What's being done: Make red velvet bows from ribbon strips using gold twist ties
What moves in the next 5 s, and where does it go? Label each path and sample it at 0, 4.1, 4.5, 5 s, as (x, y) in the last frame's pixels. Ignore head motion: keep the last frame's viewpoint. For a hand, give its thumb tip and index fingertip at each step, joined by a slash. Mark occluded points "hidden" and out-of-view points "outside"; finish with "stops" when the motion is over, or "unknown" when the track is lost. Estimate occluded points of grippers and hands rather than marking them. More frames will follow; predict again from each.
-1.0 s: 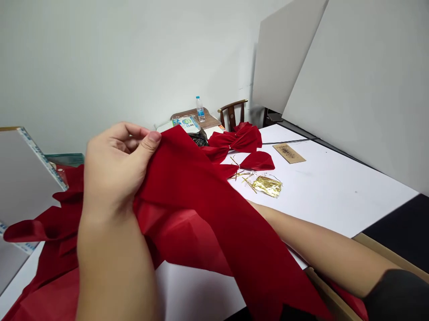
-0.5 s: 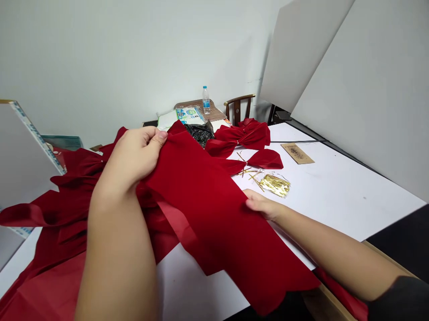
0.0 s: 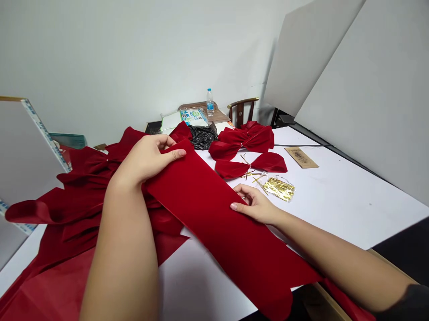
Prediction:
red velvet ribbon strip with notched ends: (214, 218) (248, 232) (317, 263) (297, 260)
left hand: (186, 149)/(178, 152) (262, 146)/(247, 160) (310, 169)/(298, 185) (291, 176)/(282, 181)
right hand: (231, 205)/(231, 198) (379, 213)/(325, 186) (315, 195)/(297, 168) (300, 194)/(287, 178)

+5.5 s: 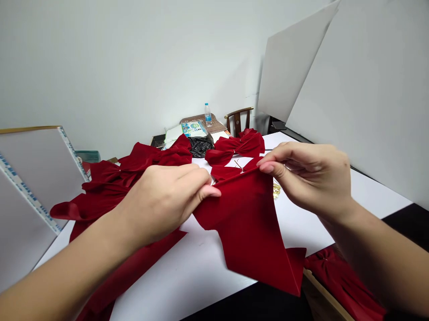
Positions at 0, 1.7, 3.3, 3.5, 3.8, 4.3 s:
red velvet ribbon strip with notched ends: (241, 214) (260, 200) hidden (212, 244) (217, 228) (223, 228)
right hand: (260, 163)/(262, 169) (253, 164)/(245, 149) unknown

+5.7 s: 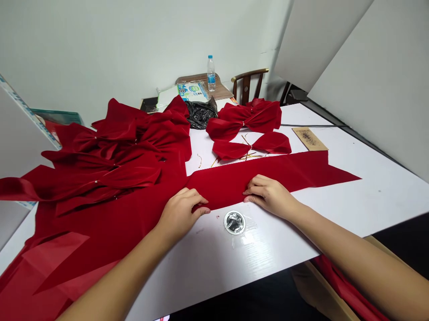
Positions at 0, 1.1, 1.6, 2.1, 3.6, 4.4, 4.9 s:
red velvet ribbon strip with notched ends: (223, 185) (224, 187) (226, 188) (226, 189) (227, 193) stops
right hand: (244, 199)/(244, 196) (245, 197)/(249, 199) (246, 196)/(256, 201) (246, 195)/(245, 196) (246, 197)/(254, 202) (247, 194)/(248, 197) (247, 194)/(248, 196)

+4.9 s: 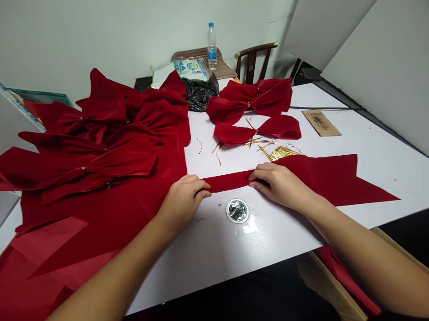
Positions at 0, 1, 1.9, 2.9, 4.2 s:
red velvet ribbon strip with notched ends: (229, 181) (230, 183) (229, 182) (241, 181) (231, 171)
left hand: (208, 189)/(210, 190) (209, 188)/(212, 189) (206, 187)/(202, 193) (234, 183)/(232, 185) (229, 173)/(227, 176)
right hand: (251, 182)/(251, 184) (252, 182)/(256, 186) (252, 180)/(250, 178) (246, 189)/(247, 179) (233, 173)/(233, 180)

